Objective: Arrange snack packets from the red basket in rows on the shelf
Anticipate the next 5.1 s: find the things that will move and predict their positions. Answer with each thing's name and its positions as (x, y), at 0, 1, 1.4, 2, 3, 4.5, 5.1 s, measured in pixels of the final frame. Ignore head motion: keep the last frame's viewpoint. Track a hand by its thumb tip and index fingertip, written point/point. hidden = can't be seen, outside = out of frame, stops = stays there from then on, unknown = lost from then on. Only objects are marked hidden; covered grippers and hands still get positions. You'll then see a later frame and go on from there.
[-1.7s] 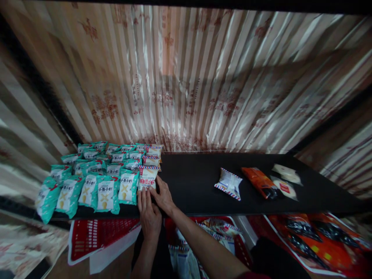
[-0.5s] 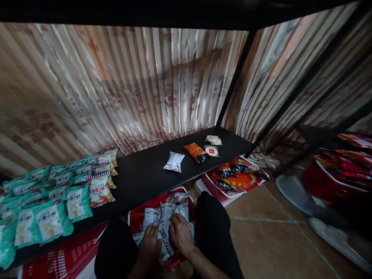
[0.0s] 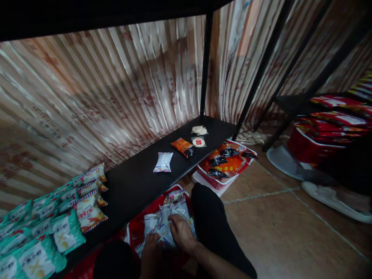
white and orange snack packet with striped edges: hidden (163, 216) (163, 222) (151, 229) (143, 234) (140, 214) (141, 214)
left hand: (157, 241)/(162, 241) (161, 230)/(155, 217) (167, 232)/(164, 224) (153, 235)/(156, 225) (137, 233)/(144, 226) (136, 207)/(141, 207) (133, 205)/(139, 208)
right hand: (174, 224)/(168, 219) (170, 207)/(167, 211) (161, 205)/(158, 207) (151, 216)/(150, 213) (138, 230)/(142, 221) (140, 243)/(136, 224) (145, 216)/(147, 212)

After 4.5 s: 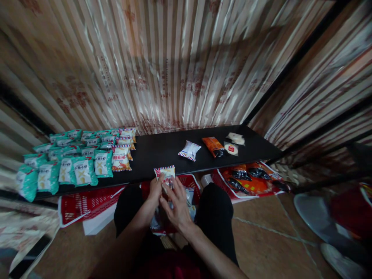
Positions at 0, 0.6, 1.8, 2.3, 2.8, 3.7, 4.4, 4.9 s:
white and orange snack packet with striped edges: (166, 180) (166, 180) (169, 189) (166, 195) (165, 182) (158, 150) (151, 137) (149, 135)
left hand: (164, 173)/(165, 175) (162, 170)/(164, 174) (168, 186)/(166, 183) (161, 185)/(161, 186) (161, 173)/(161, 178) unknown
right hand: (163, 199)/(163, 184) (171, 183)/(169, 181) (176, 193)/(171, 189) (175, 197)/(168, 195) (170, 182)/(166, 185) (159, 148)/(160, 152) (152, 139)/(153, 143) (151, 137)/(151, 140)

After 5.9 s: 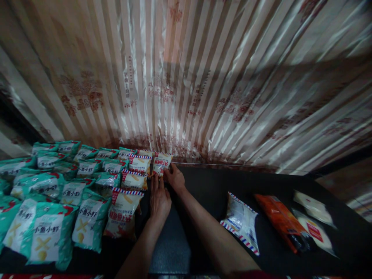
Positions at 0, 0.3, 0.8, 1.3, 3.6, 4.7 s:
white and orange snack packet with striped edges: (162, 164) (162, 164) (161, 164) (160, 165) (162, 172) (162, 172)
left hand: (163, 189)/(162, 177) (163, 189)/(162, 177) (164, 190)/(162, 178) (166, 189)/(169, 179) outside outside
right hand: (166, 169)/(168, 165) (165, 170)/(169, 163) (165, 171)/(168, 163) (172, 174)/(176, 168) outside outside

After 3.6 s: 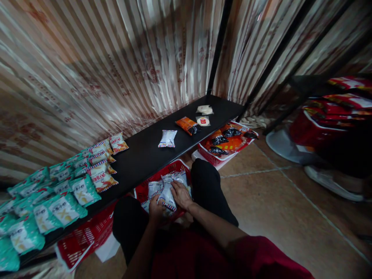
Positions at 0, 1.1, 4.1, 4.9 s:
white and orange snack packet with striped edges: (167, 197) (164, 193) (161, 196) (147, 189)
left hand: (160, 200)/(162, 196) (155, 190)/(154, 193) (156, 194)/(159, 196) (145, 193)/(148, 193)
right hand: (172, 188)/(171, 183) (168, 198)/(167, 188) (162, 180)/(164, 188) unknown

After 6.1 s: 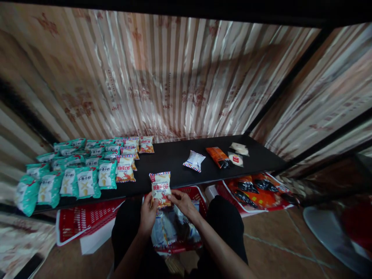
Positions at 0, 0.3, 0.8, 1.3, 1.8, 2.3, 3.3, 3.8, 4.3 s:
white and orange snack packet with striped edges: (161, 190) (158, 183) (155, 172) (154, 162) (153, 154) (150, 147) (145, 144) stops
left hand: (158, 198)/(155, 193) (155, 191)/(152, 186) (150, 181)/(149, 178) (149, 170)/(149, 167) (149, 163)/(148, 160) (152, 165)/(150, 156) (149, 161)/(148, 153) stops
right hand: (167, 196)/(165, 196) (164, 190)/(164, 190) (160, 179)/(160, 180) (159, 169)/(159, 170) (158, 161)/(158, 161) (155, 154)/(155, 154) (151, 152)/(150, 152) unknown

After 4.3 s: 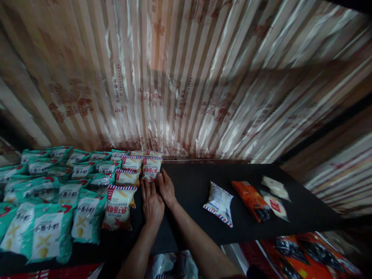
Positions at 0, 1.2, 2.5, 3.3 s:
white and orange snack packet with striped edges: (151, 169) (152, 176) stops
left hand: (154, 195)/(154, 181) outside/(175, 277) outside outside
right hand: (160, 174)/(161, 170) (178, 275)/(167, 260) outside outside

